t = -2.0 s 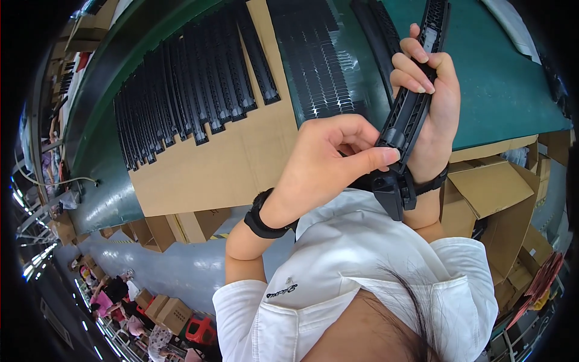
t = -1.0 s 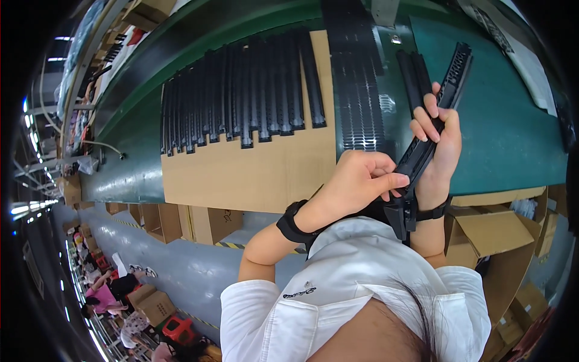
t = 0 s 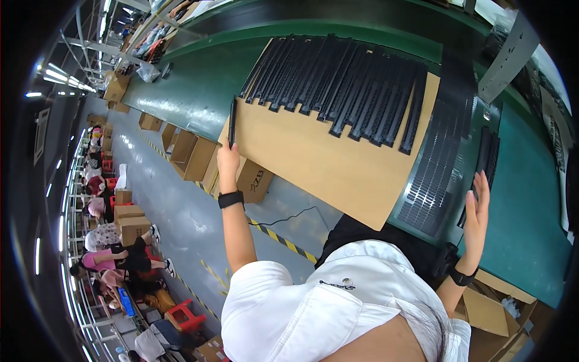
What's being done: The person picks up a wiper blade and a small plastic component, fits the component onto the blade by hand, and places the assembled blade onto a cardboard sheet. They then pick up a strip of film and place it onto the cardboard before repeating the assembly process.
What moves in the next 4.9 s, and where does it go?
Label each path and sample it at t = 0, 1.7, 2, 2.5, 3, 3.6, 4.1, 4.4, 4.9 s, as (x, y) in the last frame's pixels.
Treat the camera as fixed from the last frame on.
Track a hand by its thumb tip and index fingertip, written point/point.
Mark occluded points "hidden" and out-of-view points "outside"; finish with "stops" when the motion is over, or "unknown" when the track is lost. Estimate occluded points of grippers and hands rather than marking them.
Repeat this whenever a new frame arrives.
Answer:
black wiper blade: (233, 125) (262, 113) (265, 106) stops
black wiper blade: (491, 163) (491, 163) (491, 163) (491, 163) (491, 163) (512, 173) (503, 175) (517, 187) (516, 182)
black wiper blade: (481, 163) (481, 163) (481, 163) (481, 163) (481, 163) (481, 163) (489, 164) (482, 165) (483, 176)
left hand: (235, 144)/(227, 138) (289, 120)/(265, 104) (328, 130)/(315, 126) (368, 136)/(357, 134) (392, 145)/(384, 142) (433, 147)/(429, 136) (496, 201)/(502, 189) (495, 203)/(495, 188) (502, 179)/(503, 177)

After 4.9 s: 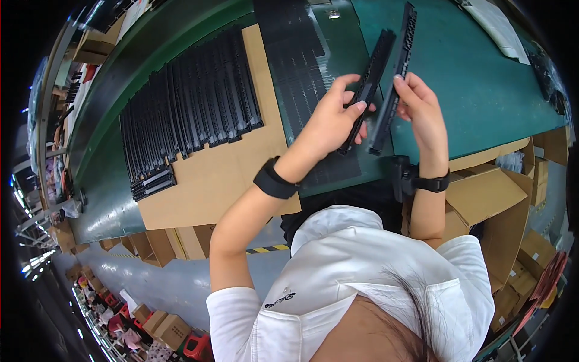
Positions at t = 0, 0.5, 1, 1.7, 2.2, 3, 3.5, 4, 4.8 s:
black wiper blade: (400, 77) (387, 96) (405, 112) (407, 109) (405, 105) (415, 111) (411, 125) stops
black wiper blade: (367, 91) (381, 100) (403, 125) (405, 125) (405, 120) (420, 114) (420, 122) stops
left hand: (365, 99)/(368, 92) (371, 111)/(378, 116) (327, 95)/(323, 91) (345, 109)/(349, 105) (345, 109)/(347, 106) (356, 111)/(358, 110) (358, 140)/(352, 137) stops
right hand: (396, 78)/(400, 94) (381, 66)/(371, 68) (405, 77)/(395, 78) (406, 77)/(400, 83) (400, 72)/(393, 77) (421, 64)/(415, 67) (423, 72)/(419, 77) (425, 75)/(420, 80) unknown

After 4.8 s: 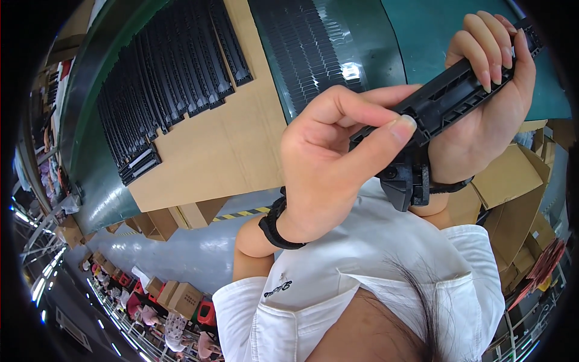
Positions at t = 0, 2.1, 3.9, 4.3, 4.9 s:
black wiper blade: (450, 96) (462, 71) (478, 106) stops
black wiper blade: (444, 87) (457, 64) (472, 96) stops
left hand: (404, 129)/(388, 120) (351, 78)/(354, 77) (393, 155)/(381, 151) (399, 160)/(384, 153) (405, 171)/(365, 114)

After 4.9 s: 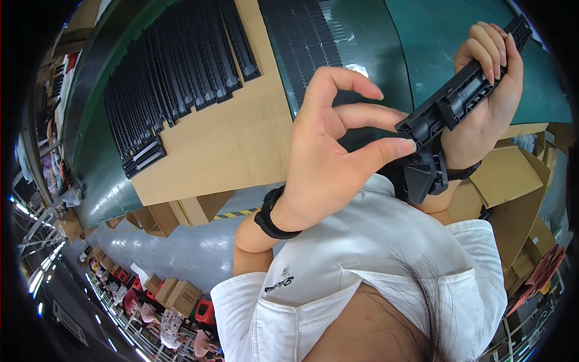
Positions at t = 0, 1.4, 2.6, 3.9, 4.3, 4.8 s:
black wiper blade: (467, 90) (472, 88) (485, 94) (495, 114) (483, 86) (479, 84)
black wiper blade: (461, 81) (465, 82) (484, 94) (494, 113) (479, 88) (473, 88)
left hand: (407, 144)/(371, 93) (383, 155)/(406, 151) (392, 157)/(395, 154) (386, 144)/(381, 134) (387, 151)/(388, 139) (401, 154)/(394, 140)

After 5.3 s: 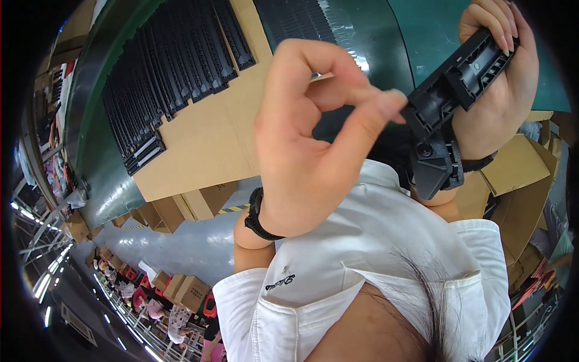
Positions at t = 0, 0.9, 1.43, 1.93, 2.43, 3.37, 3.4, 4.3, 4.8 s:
black wiper blade: (482, 63) (452, 55) (168, 183) (154, 162) stops
black wiper blade: (473, 53) (443, 52) (158, 196) (146, 204) (148, 198) (165, 162) stops
bunch of black wiper blades: hidden hidden hidden hidden hidden (530, 233) (530, 233) (521, 222) (527, 227)
left hand: (387, 119)/(363, 65) (274, 165)/(296, 122) (126, 250)/(128, 241) (126, 237)/(129, 233) (123, 231)/(118, 237) (168, 211)/(152, 202) (168, 216)/(150, 207) (149, 227)/(143, 189) (135, 208)/(138, 166)

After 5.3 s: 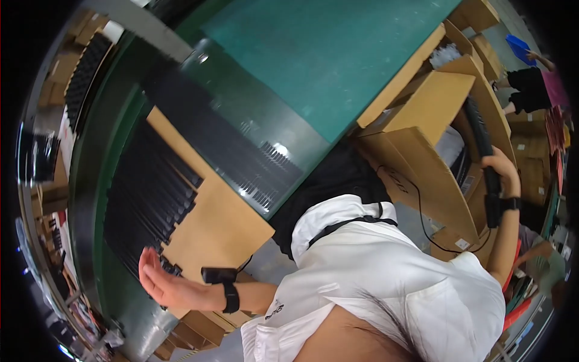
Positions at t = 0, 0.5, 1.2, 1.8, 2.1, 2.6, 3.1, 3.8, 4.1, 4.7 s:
bunch of black wiper blades: (483, 145) (451, 45) (212, 123) (236, 128) stops
black wiper blade: hidden hidden hidden (245, 92) (253, 97) (229, 86) (155, 234) (195, 222) (197, 224) (208, 211)
left hand: (144, 267)/(142, 255) (222, 203)/(213, 197) (234, 194)/(234, 189) (241, 184)/(241, 183) (242, 178)/(241, 179) (222, 184)/(213, 174) (154, 246)/(120, 232) (183, 257)/(181, 255) (200, 244)/(196, 241) (208, 232)/(204, 231)
right hand: (483, 161)/(480, 153) (456, 79)/(454, 23) (231, 127)/(211, 106) (246, 99)/(243, 84) (257, 102)/(259, 89) (205, 75)/(217, 75) (128, 224)/(132, 225) (167, 200)/(155, 186) (182, 186)/(168, 172) (195, 169)/(180, 156)

